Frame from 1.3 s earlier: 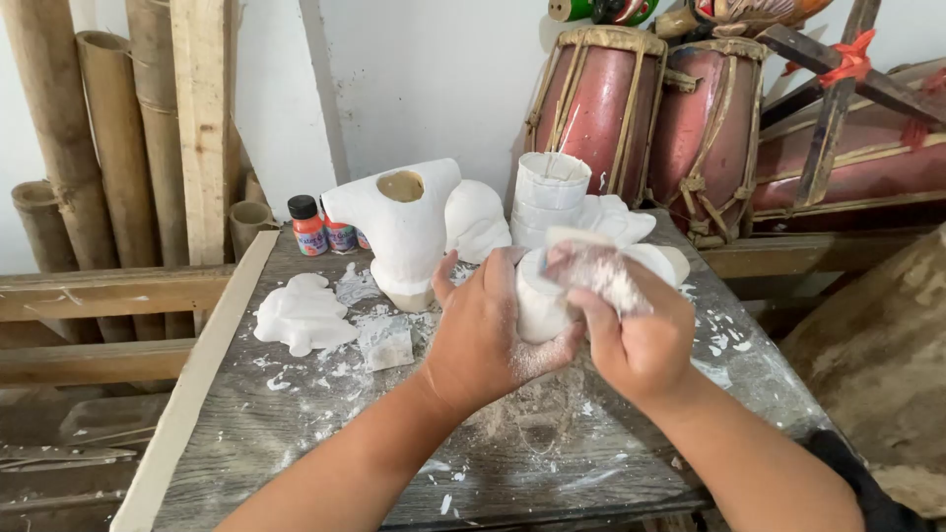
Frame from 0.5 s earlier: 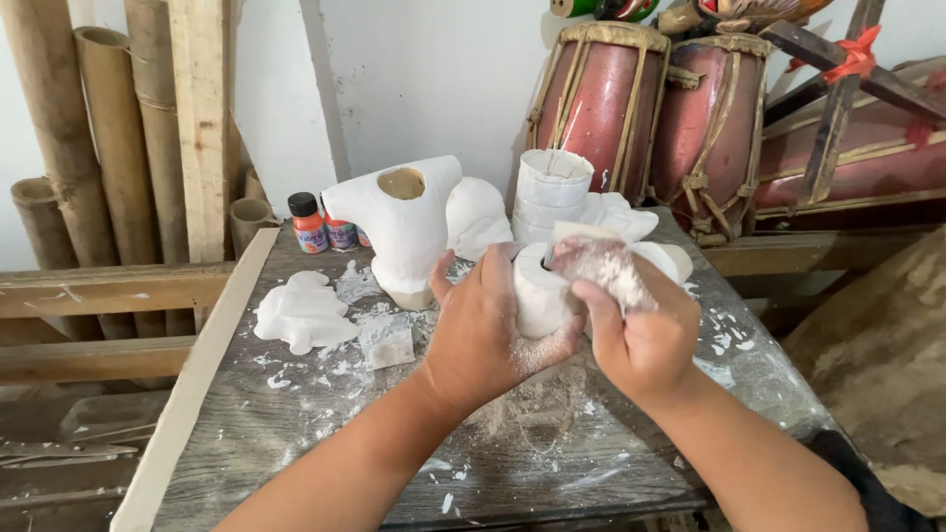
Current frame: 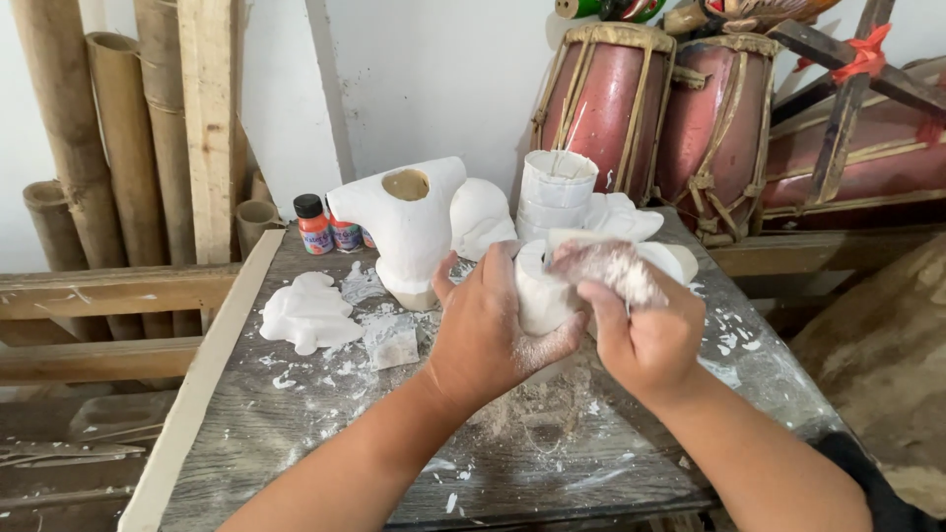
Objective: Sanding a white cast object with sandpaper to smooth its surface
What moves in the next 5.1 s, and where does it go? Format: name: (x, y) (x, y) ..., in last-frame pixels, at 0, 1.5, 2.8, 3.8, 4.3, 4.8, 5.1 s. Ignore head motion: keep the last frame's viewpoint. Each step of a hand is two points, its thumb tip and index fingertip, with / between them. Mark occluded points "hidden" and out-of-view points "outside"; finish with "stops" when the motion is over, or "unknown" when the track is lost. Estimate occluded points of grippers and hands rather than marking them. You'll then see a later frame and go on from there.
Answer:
white cast puppet torso: (541, 310) (547, 309) (539, 297) (535, 304) (523, 305) (526, 310) (524, 315)
dusty reddish-brown sandpaper: (606, 267) (608, 246) (599, 244) (598, 243) (606, 238) (582, 255) (584, 262)
left hand: (586, 340)/(525, 258) (579, 316)/(533, 234) (571, 303)/(521, 213) (571, 296)/(525, 224) (538, 275)/(490, 237) (548, 273)/(498, 228) (549, 277)/(502, 231)
right hand: (583, 286)/(610, 330) (611, 270)/(588, 301) (572, 252)/(564, 245) (582, 242)/(571, 254) (587, 253)/(577, 292) (570, 252)/(564, 310) (576, 255)/(562, 310)

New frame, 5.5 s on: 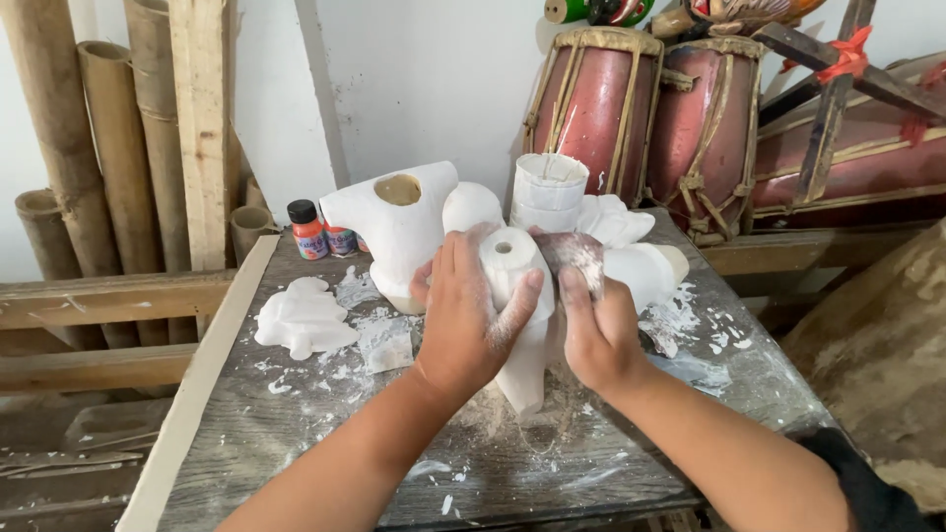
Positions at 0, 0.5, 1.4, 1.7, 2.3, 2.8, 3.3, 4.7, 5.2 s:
right hand: (574, 279)/(563, 334) (579, 279)/(573, 333) (565, 259)/(549, 323) (556, 254)/(546, 321) (565, 257)/(564, 315) (563, 245)/(562, 312) (567, 270)/(553, 322) (560, 255)/(545, 316) (576, 273)/(578, 326)

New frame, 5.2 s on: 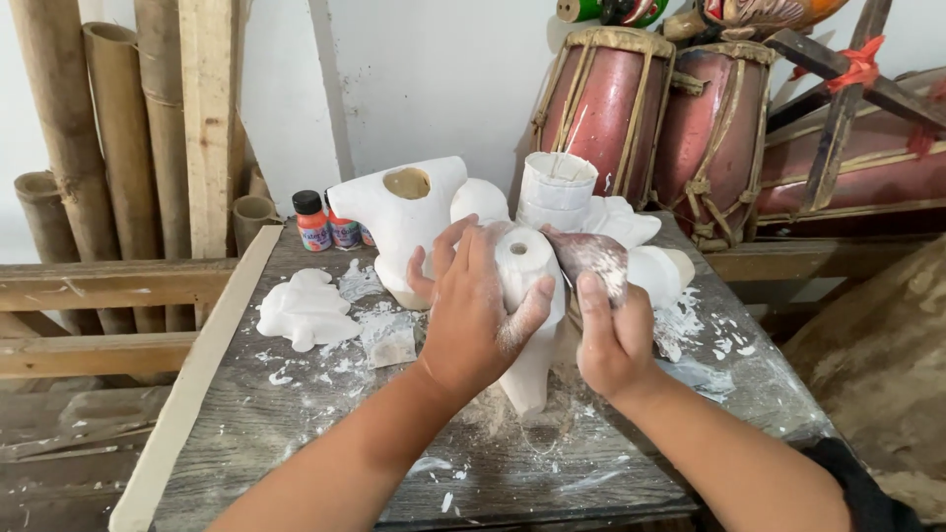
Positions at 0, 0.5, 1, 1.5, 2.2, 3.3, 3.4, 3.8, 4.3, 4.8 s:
white cast puppet torso: (523, 315) (527, 316) (528, 316) (538, 318) (545, 319) (544, 321) (547, 327) (552, 323) (574, 324) (552, 320)
dusty reddish-brown sandpaper: (591, 259) (585, 237) (602, 233) (597, 260) (612, 265) (569, 260) (571, 233) (589, 255) (624, 231) (619, 255)
left hand: (551, 282)/(508, 238) (552, 285)/(513, 233) (556, 291)/(512, 236) (587, 331)/(542, 243) (599, 339)/(551, 243) (589, 342)/(515, 214) (589, 328)/(514, 223) (583, 347)/(511, 217) (623, 326)/(551, 202) (589, 317)/(515, 209)
right hand: (591, 276)/(590, 330) (608, 229)/(589, 237) (622, 222)/(602, 215) (577, 300)/(568, 284) (600, 278)/(602, 309) (560, 280)/(578, 295) (564, 243)/(578, 262) (575, 283)/(567, 274) (615, 251)/(621, 267) (617, 276)/(607, 314)

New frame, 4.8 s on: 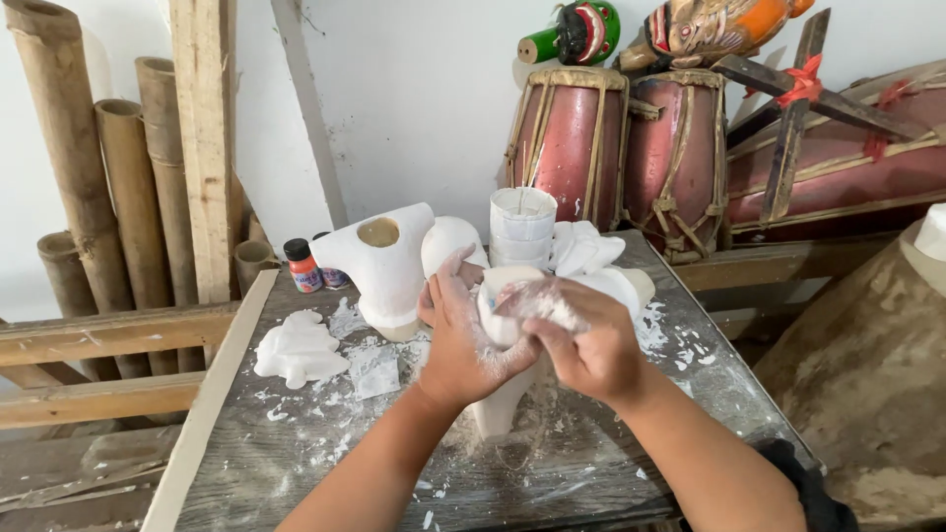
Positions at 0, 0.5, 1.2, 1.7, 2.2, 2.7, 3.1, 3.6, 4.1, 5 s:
dusty reddish-brown sandpaper: (532, 299) (527, 307) (546, 269) (532, 301) (533, 304) (567, 257) stops
left hand: (536, 345)/(467, 253) (560, 356)/(488, 256) (558, 348)/(490, 274) (558, 361)/(491, 268) (552, 362)/(495, 277) (535, 341)/(477, 267) (539, 347)/(495, 276) (542, 347)/(499, 279) (542, 346)/(498, 277) (518, 320)/(501, 277)
right hand: (526, 317)/(530, 346) (509, 331)/(517, 327) (535, 273)/(531, 280) (532, 319)/(511, 321) (521, 331)/(509, 322) (593, 247)/(580, 261) (576, 234)/(576, 244) (566, 242)/(577, 250) (560, 234)/(569, 247) (561, 235)/(569, 248)

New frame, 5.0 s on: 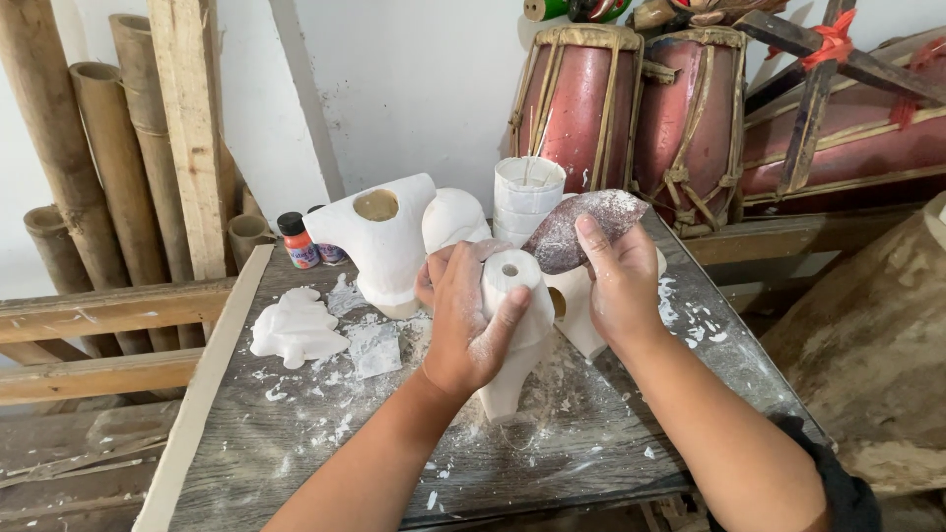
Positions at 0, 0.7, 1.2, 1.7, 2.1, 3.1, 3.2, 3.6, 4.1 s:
dusty reddish-brown sandpaper: (581, 228) (582, 229) (586, 228) (585, 230) (588, 247) (578, 264) (582, 258) (579, 248) (569, 258)
left hand: (528, 299)/(509, 252) (492, 297)/(508, 251) (535, 328)/(513, 254) (525, 321)/(511, 248) (535, 292)/(495, 246) (570, 348)/(516, 236) (572, 346)/(494, 224) (562, 323)/(506, 257) (558, 317)/(502, 260)
right hand: (575, 207)/(583, 220) (589, 225)/(596, 236) (575, 209)/(586, 222) (570, 215)/(583, 227) (554, 244)/(536, 234) (532, 271)/(521, 259) (536, 262)/(531, 255) (537, 250)/(536, 254) (543, 258)/(545, 258)

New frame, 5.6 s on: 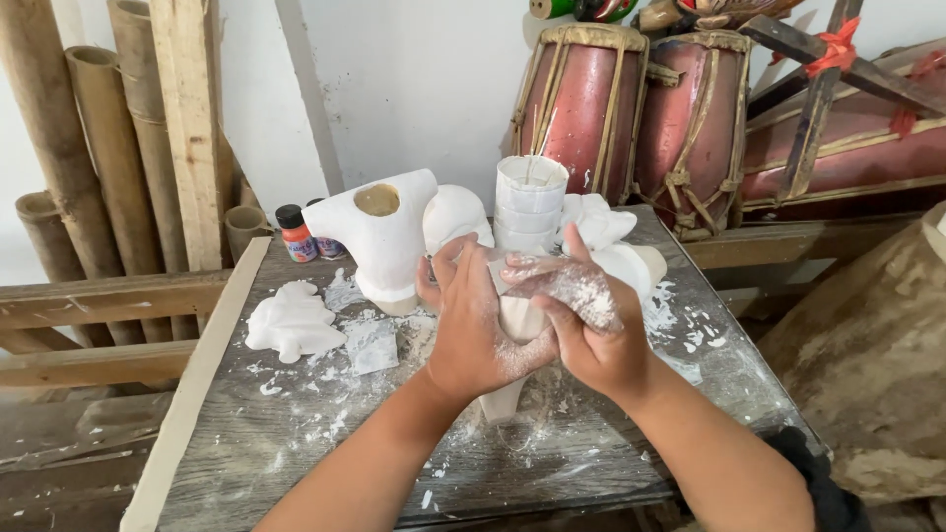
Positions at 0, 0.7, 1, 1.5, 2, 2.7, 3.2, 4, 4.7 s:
dusty reddish-brown sandpaper: (563, 288) (578, 274) (563, 283) (578, 275) (584, 265) (569, 291) (567, 299) (582, 264) (592, 242)
left hand: (562, 330)/(508, 268) (565, 334)/(511, 266) (551, 331)/(502, 271) (555, 332)/(506, 266) (553, 324)/(500, 269) (550, 313)/(499, 268) (547, 327)/(497, 270) (559, 333)/(501, 268) (550, 334)/(519, 247)
right hand: (554, 277)/(546, 256) (551, 273)/(547, 251) (551, 287)/(545, 259) (550, 270)/(552, 236) (558, 258)/(561, 240) (549, 267)/(564, 225) (546, 259)/(565, 225) (551, 257)/(568, 225) (553, 227)/(563, 238)

